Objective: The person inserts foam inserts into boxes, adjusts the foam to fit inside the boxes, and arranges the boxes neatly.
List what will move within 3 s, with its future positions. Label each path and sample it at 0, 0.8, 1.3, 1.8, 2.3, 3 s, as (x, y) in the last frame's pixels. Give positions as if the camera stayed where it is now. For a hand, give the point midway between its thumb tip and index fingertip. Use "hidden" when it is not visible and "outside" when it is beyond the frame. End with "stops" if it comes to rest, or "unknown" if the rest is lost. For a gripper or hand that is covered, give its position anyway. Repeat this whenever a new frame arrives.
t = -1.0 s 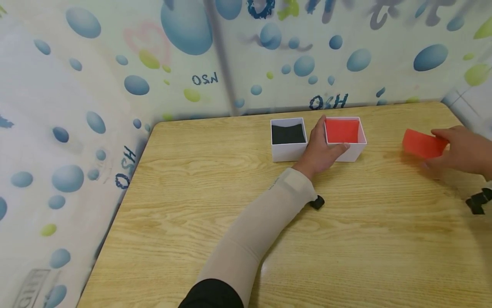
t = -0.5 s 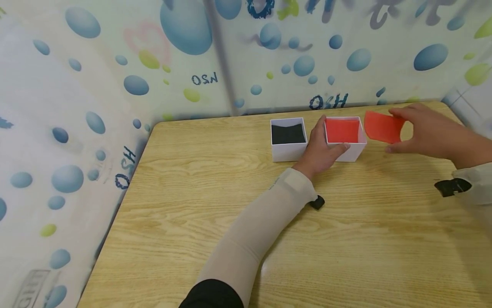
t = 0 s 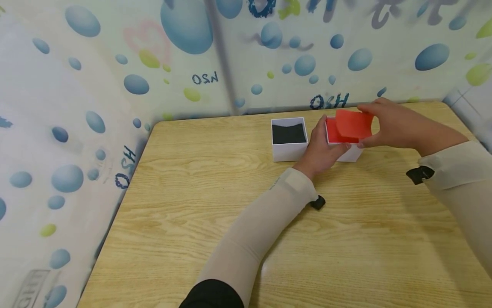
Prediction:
red foam insert: (354, 125) (346, 126) (344, 128) (342, 129) (342, 129) hidden
right hand: (355, 127) (344, 128) (339, 149) (338, 152) (336, 155) unknown

